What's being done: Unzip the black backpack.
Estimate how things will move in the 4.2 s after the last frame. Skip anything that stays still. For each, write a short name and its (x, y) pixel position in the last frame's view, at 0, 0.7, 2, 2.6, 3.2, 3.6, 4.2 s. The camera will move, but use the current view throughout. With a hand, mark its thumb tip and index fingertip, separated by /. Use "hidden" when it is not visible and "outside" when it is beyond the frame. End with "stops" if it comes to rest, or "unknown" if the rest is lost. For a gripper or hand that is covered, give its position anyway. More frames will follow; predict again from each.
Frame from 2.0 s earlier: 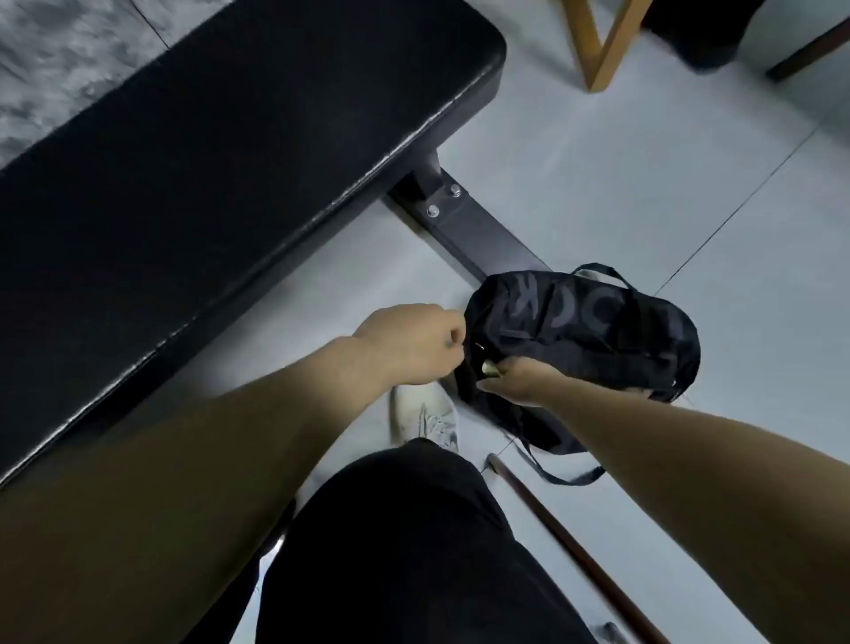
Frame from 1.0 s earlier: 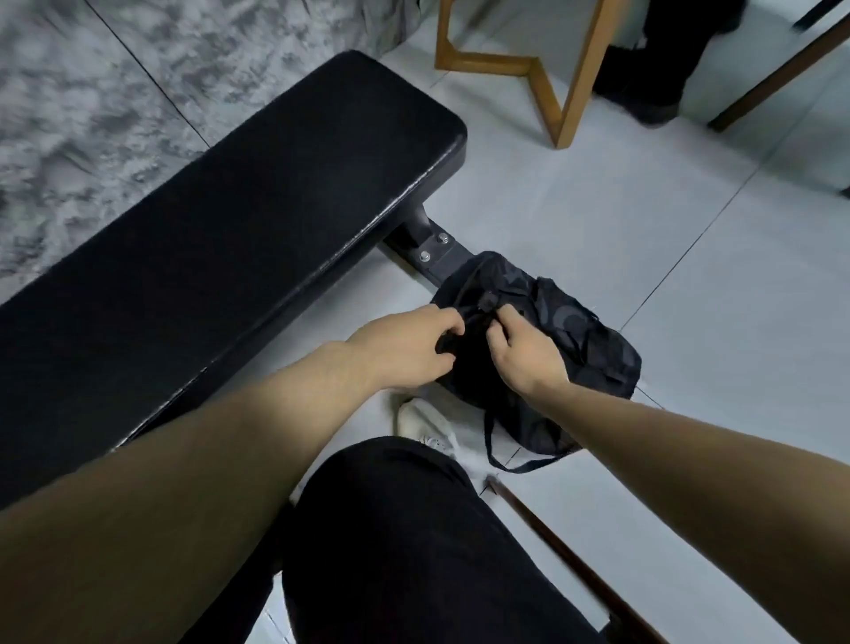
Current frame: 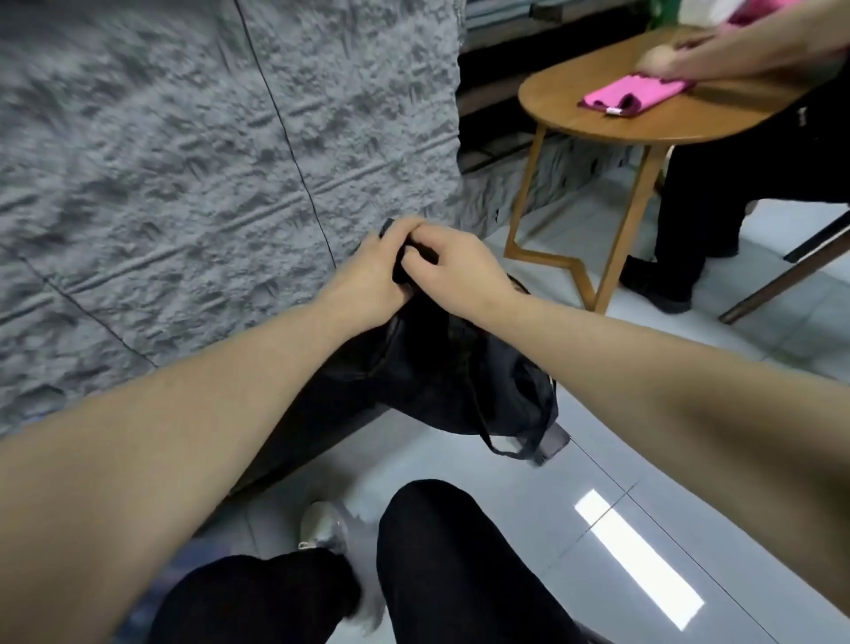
black backpack with yellow lining: (445, 365) (397, 378) (418, 325) (412, 327) (419, 337) (409, 331) (415, 303)
left hand: (413, 282)/(423, 226) (279, 315)/(306, 300) (396, 361)/(399, 344) (372, 314)/(377, 301) (365, 306)/(359, 289) (348, 290)/(362, 289) (237, 422)/(251, 402)
right hand: (408, 248)/(407, 260) (410, 333)/(412, 299) (366, 278)/(345, 252) (390, 327)/(419, 328) (447, 357)/(437, 345) (415, 343)/(396, 328) (285, 415)/(260, 406)

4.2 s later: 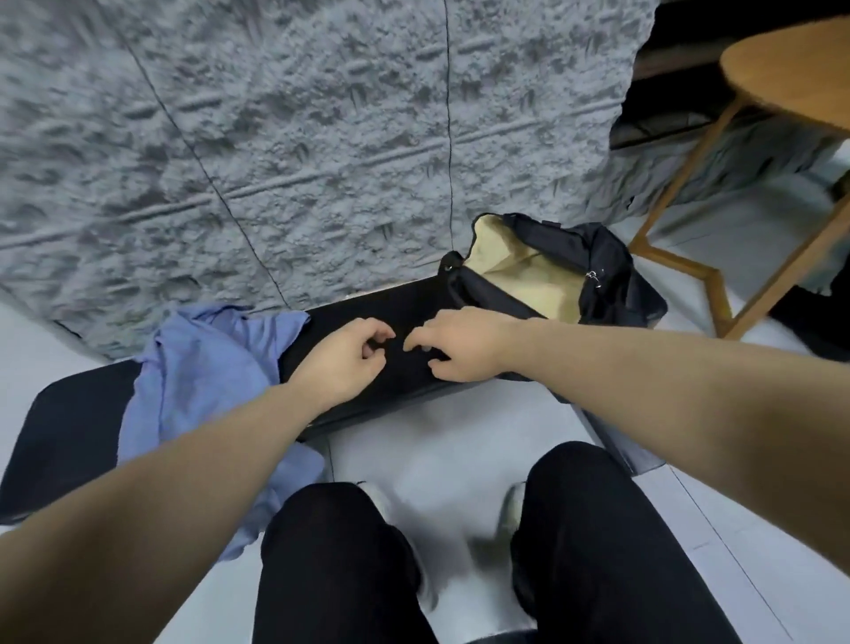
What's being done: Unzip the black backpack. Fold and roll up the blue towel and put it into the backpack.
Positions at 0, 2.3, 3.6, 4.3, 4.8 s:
blue towel: (219, 372) (316, 360) (368, 343) (364, 344) (353, 344)
left hand: (380, 353)/(394, 337) (207, 296)/(233, 298) (304, 305)/(305, 301) (330, 387)/(330, 391) (309, 344)/(311, 338)
right hand: (431, 358)/(404, 343) (357, 278)/(341, 280) (375, 289)/(382, 287) (399, 377)/(390, 357) (404, 332)/(400, 333)

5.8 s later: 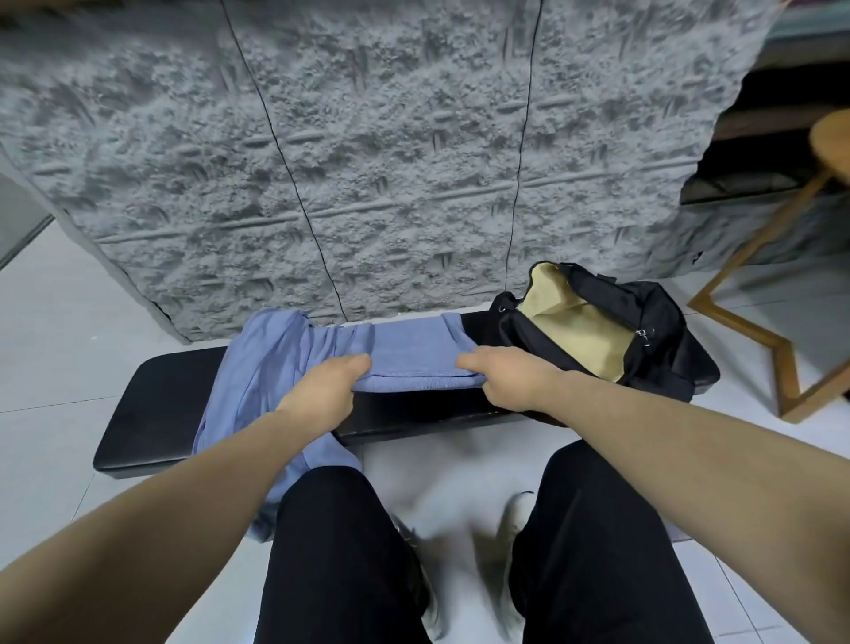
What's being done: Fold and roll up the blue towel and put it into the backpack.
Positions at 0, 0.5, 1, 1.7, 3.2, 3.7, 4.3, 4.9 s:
blue towel: (416, 355) (424, 363) (425, 377) (425, 379) (413, 410) (415, 398) stops
left hand: (329, 386)/(350, 384) (374, 408)/(377, 389) (356, 426)/(376, 407) (350, 434)/(379, 418) (370, 387)/(365, 409) (362, 385)/(361, 386) (352, 354)/(352, 368) (346, 348)/(346, 359)
right hand: (501, 382)/(480, 383) (493, 396)/(483, 392) (496, 412)/(481, 404) (511, 416)/(490, 413) (440, 401)/(470, 401) (459, 379)/(463, 364) (462, 339)/(463, 343) (451, 331)/(455, 342)

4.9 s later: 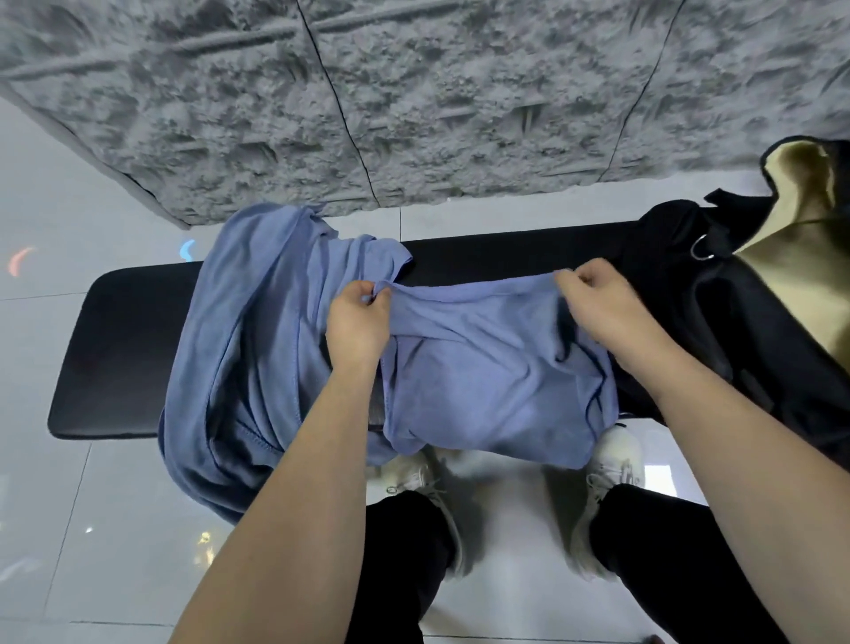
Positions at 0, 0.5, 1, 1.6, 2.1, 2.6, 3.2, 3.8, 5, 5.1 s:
blue towel: (491, 372) (492, 370) (494, 367) (541, 376) (536, 375) (520, 382) (493, 373) (492, 410) (494, 271) (492, 215)
left hand: (380, 285)/(380, 306) (387, 294)/(388, 299) (381, 287)/(392, 271) (528, 279)/(523, 260) (511, 300)/(511, 299) (494, 307)/(496, 306) (376, 319)/(406, 307) (330, 362)/(332, 340) (227, 108)/(218, 129) (214, 69)/(206, 82)
right hand: (564, 271)/(567, 287) (557, 314)/(546, 295) (577, 300)/(584, 288) (572, 294)/(585, 288) (582, 296)/(590, 295) (559, 297)/(572, 311) (587, 286)/(574, 290) (682, 286)/(658, 291) (802, 85)/(832, 75) (804, 43)/(823, 31)

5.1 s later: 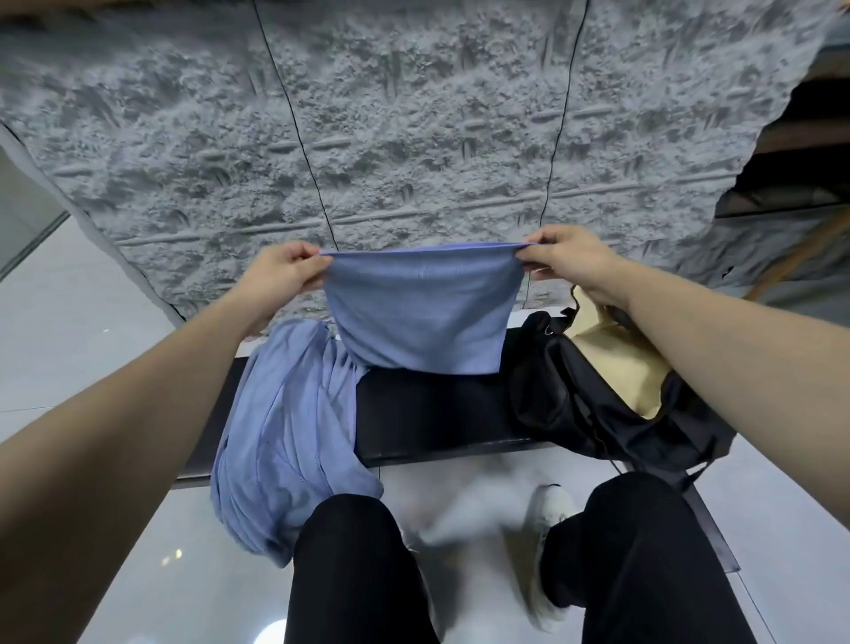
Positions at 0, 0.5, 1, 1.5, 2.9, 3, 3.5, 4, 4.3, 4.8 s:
blue towel: (425, 308) (425, 350) (435, 396) (440, 430) (431, 405) (432, 402) (431, 397) (431, 399) (441, 407) (442, 410)
left hand: (327, 261)/(326, 266) (344, 358)/(342, 367) (353, 437)/(354, 442) (358, 456)/(357, 460) (366, 374)/(365, 375) (364, 372)/(362, 369) (357, 369)/(355, 355) (373, 421)/(362, 426) (375, 416)/(374, 414) (379, 390)/(371, 375)
right hand: (518, 256)/(518, 254) (517, 344)/(517, 339) (536, 409)/(524, 407) (536, 440)/(534, 444) (495, 364)/(492, 365) (494, 361)/(489, 358) (501, 351)/(499, 333) (456, 369)/(454, 344) (479, 384)/(478, 381) (473, 409)/(482, 407)

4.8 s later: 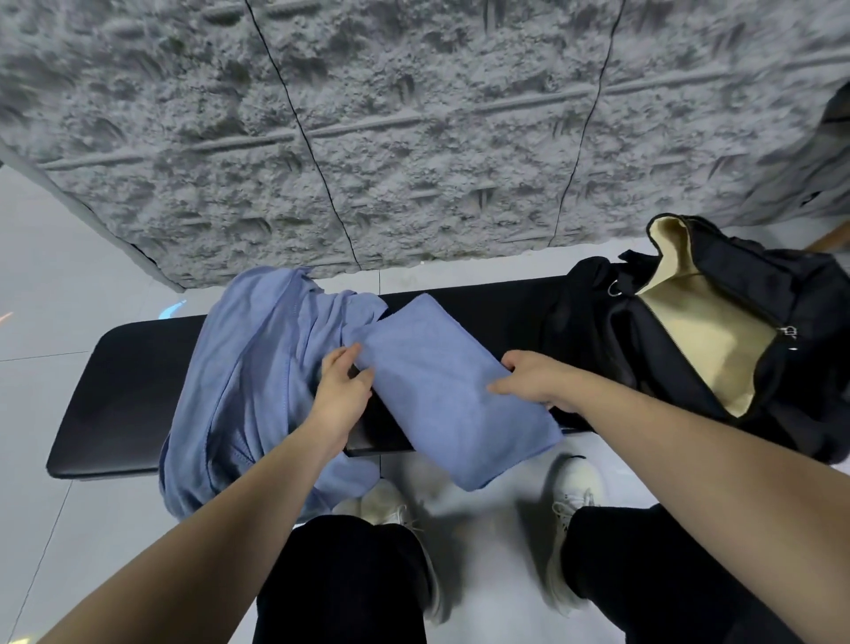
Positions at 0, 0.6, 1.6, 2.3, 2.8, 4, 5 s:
blue towel: (452, 392) (451, 388) (454, 357) (459, 356) stops
left hand: (368, 366)/(359, 344) (390, 350)/(393, 310) (418, 306)/(426, 282) (414, 417)/(431, 404) (440, 440)/(435, 417) (441, 434)/(452, 429) (423, 436)/(451, 426)
right hand: (492, 392)/(504, 388) (447, 338)/(460, 340) (485, 293)/(496, 264) (509, 404)/(514, 360) (492, 437)/(485, 410) (507, 432)/(488, 427) (517, 444)/(501, 440)

